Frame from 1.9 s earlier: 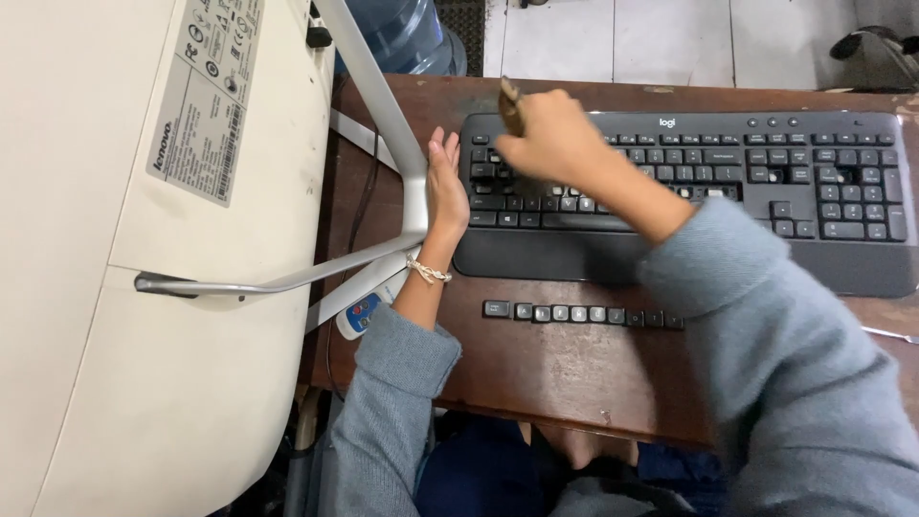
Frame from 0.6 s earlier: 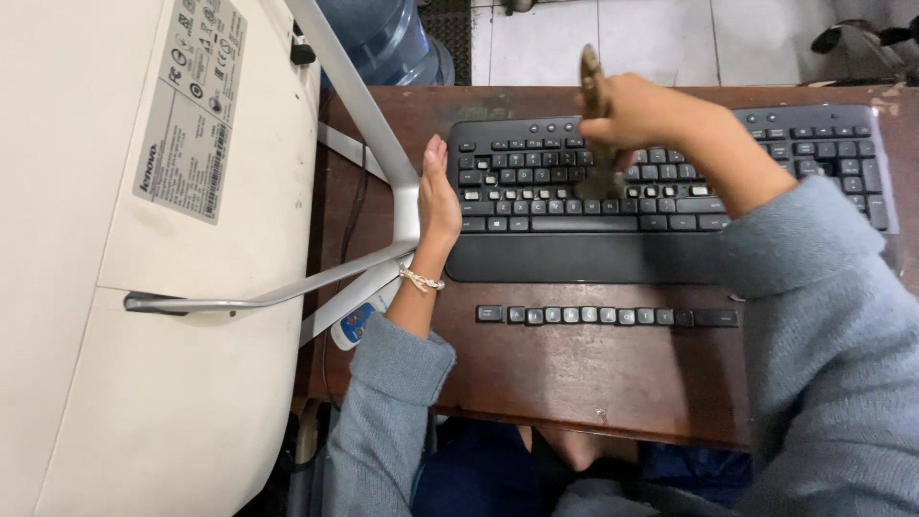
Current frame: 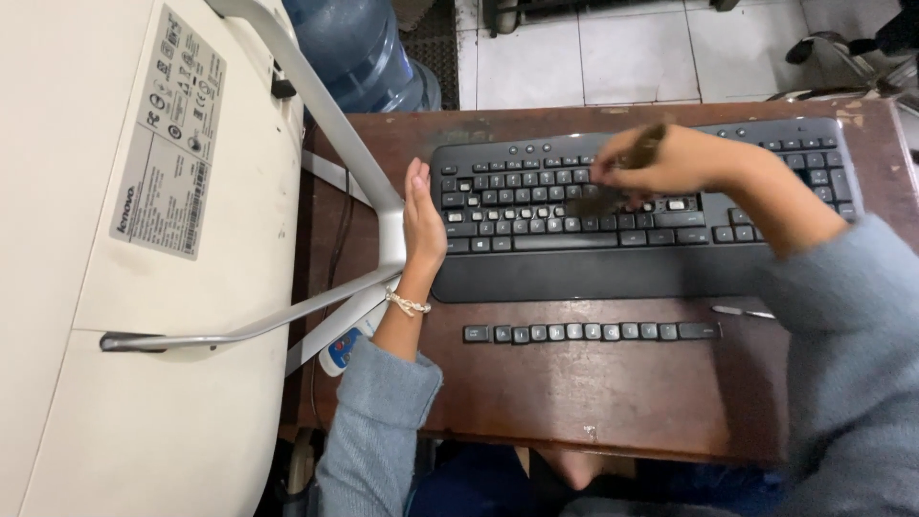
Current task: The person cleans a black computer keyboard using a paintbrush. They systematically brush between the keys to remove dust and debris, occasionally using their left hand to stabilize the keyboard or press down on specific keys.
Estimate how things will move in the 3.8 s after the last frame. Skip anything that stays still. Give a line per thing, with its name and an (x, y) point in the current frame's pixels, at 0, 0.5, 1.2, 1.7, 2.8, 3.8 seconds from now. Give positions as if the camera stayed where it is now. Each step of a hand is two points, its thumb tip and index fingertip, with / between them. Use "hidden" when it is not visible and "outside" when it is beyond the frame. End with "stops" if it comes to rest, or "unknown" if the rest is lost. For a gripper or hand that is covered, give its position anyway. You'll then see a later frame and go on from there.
wooden-handled paintbrush: (627, 169) (642, 189) (730, 163) (729, 160) (744, 148) (725, 157)
right hand: (604, 179)/(596, 182) (606, 196)/(595, 202) (711, 165)/(697, 167) (695, 173)/(677, 176) (714, 139)/(706, 156) (687, 150)/(678, 167)

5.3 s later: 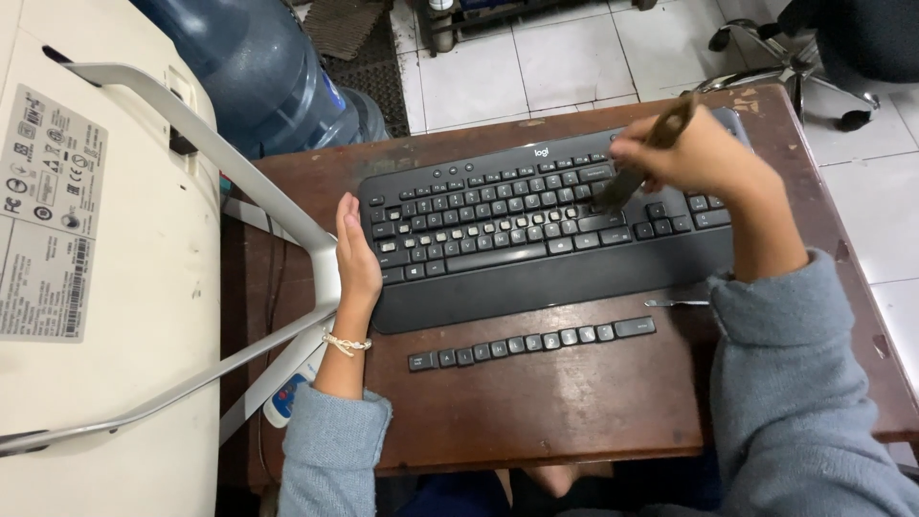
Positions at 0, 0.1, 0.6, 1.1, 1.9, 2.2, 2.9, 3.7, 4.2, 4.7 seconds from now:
wooden-handled paintbrush: (646, 155) (647, 151) (604, 179) (559, 191) (568, 162) (409, 216) (475, 231) (388, 202) (415, 206) (480, 178)
left hand: (345, 220)/(345, 197) (345, 219)/(346, 196) (347, 219)/(347, 195) (348, 218)/(346, 196) (326, 220)/(345, 201) (321, 220)/(343, 198) stops
right hand: (613, 155)/(615, 152) (610, 151)/(609, 148) (564, 192)/(553, 192) (523, 199)/(516, 205) (550, 184)/(573, 180) (376, 235)/(376, 239) (451, 256)/(458, 260) (372, 212)/(378, 216) (402, 225)/(407, 226) (456, 205)/(462, 203)

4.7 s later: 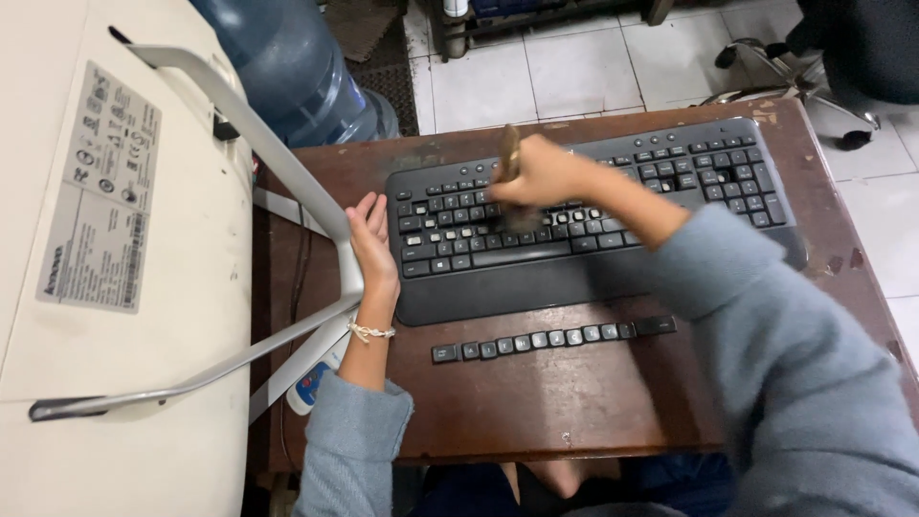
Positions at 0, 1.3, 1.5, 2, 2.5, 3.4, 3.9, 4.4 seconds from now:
wooden-handled paintbrush: (513, 175) (602, 185) (684, 191) (786, 217) (803, 221) (679, 149) (690, 156) (691, 162)
black Logitech keyboard: (589, 223) (589, 223) (589, 223) (589, 223) (589, 223) (593, 224) (598, 236) (598, 243)
wide black Enter keycap: (655, 326) (655, 326) (655, 326) (670, 328) (641, 282) (447, 170) (452, 178) (449, 182)
left hand: (346, 212)/(370, 195) (353, 212)/(373, 197) (427, 215)/(409, 183) (678, 358)/(678, 318) (654, 291)/(654, 268) (455, 182)/(449, 167) (459, 190)/(454, 176) (459, 192)/(451, 175)
right hand: (488, 200)/(493, 199) (572, 187)/(570, 190) (655, 166)/(637, 176) (776, 189)/(751, 188) (809, 216)/(767, 174) (652, 170)/(666, 150) (660, 180)/(676, 162) (664, 184)/(675, 163)

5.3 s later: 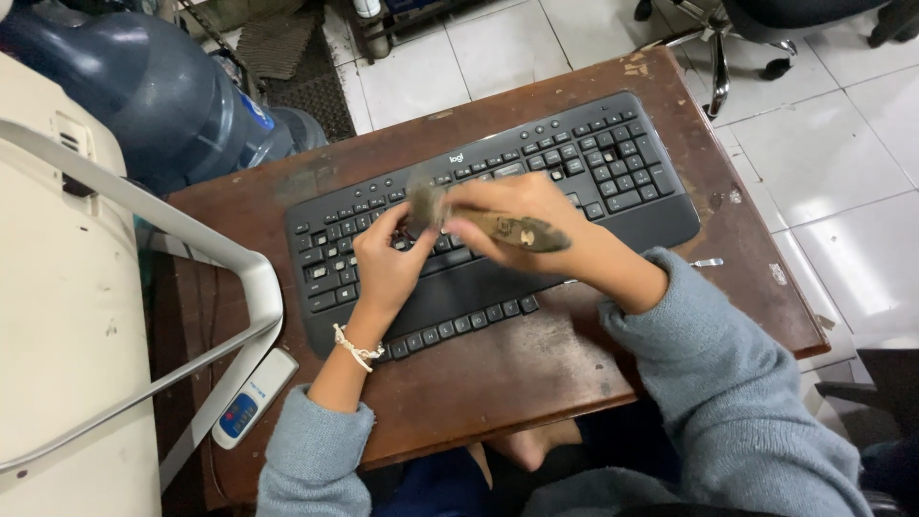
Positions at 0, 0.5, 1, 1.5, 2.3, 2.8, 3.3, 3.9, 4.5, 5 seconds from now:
wooden-handled paintbrush: (491, 224) (504, 217) (494, 226) (508, 237) (513, 211) (533, 250) (515, 226) (538, 240) (547, 235) (532, 256)
wide black Enter keycap: (412, 227) (413, 223) (417, 230) (405, 231) (418, 225) (419, 227) (425, 241) (438, 253) (444, 258) (432, 257)
left hand: (435, 222)/(418, 202) (428, 220)/(415, 202) (414, 220)/(418, 198) (388, 211)/(406, 194) (403, 220)/(421, 205) (406, 222)/(425, 203) (409, 228)/(428, 211) (454, 257)/(439, 237) (461, 263)/(446, 242) (449, 260)/(437, 237)
right hand: (450, 223)/(437, 208) (464, 209)/(449, 200) (458, 222)/(437, 206) (462, 233)/(443, 221) (471, 211)/(448, 185) (471, 253)/(468, 266) (467, 226)/(443, 218) (484, 236)/(473, 225) (497, 232)/(505, 239) (481, 273)/(456, 253)

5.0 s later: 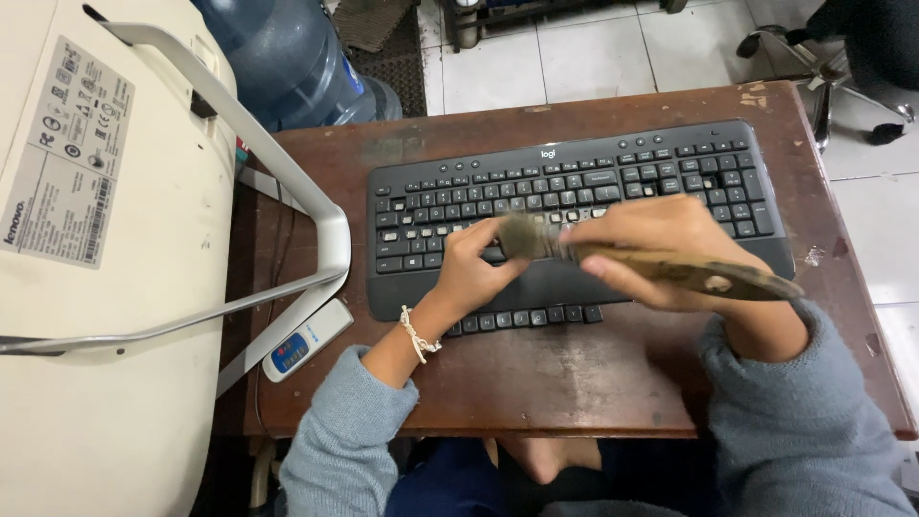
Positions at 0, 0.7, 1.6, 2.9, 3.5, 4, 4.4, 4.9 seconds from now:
wooden-handled paintbrush: (646, 260) (630, 273) (656, 255) (724, 186) (704, 199) (715, 197) (712, 235) (735, 195)
wide black Enter keycap: (514, 244) (508, 243) (527, 245) (625, 198) (605, 196) (592, 202) (581, 221) (598, 203)
left hand: (530, 251)/(525, 225) (532, 249)/(525, 219) (541, 258)/(533, 235) (639, 212)/(620, 203) (619, 201)/(602, 206) (608, 207)/(593, 196) (590, 230)/(587, 208) (595, 216)/(603, 196)
right hand: (587, 266)/(563, 241) (579, 264)/(559, 252) (606, 253)/(593, 248) (700, 174)/(704, 163) (680, 188)/(675, 177) (688, 183)/(687, 162) (666, 228)/(659, 207) (707, 179)/(708, 158)

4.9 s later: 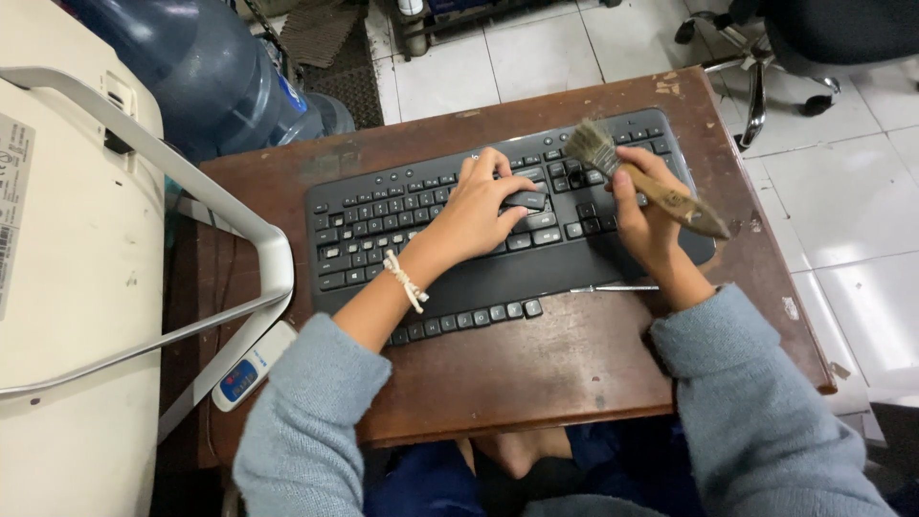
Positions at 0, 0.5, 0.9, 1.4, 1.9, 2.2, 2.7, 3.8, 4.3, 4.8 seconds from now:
wooden-handled paintbrush: (643, 181) (629, 190) (629, 193) (629, 196) (629, 195) (628, 195) (627, 197) (626, 200) (626, 199) (621, 205)
left hand: (522, 213)/(528, 193) (529, 209)/(532, 191) (528, 219)/(529, 200) (527, 212)/(530, 208) (531, 211)/(531, 204) (524, 208)/(527, 204) (530, 209)/(531, 205) (531, 207)/(538, 204) (535, 211)/(539, 206) (557, 233)/(538, 214)
right hand: (617, 168)/(616, 148) (604, 176)/(600, 158) (600, 177)/(595, 163) (600, 178)/(592, 166) (601, 180)/(593, 167) (599, 180)/(591, 167) (600, 182)/(591, 169) (595, 185)/(588, 172) (596, 184)/(589, 171) (590, 192)/(584, 178)

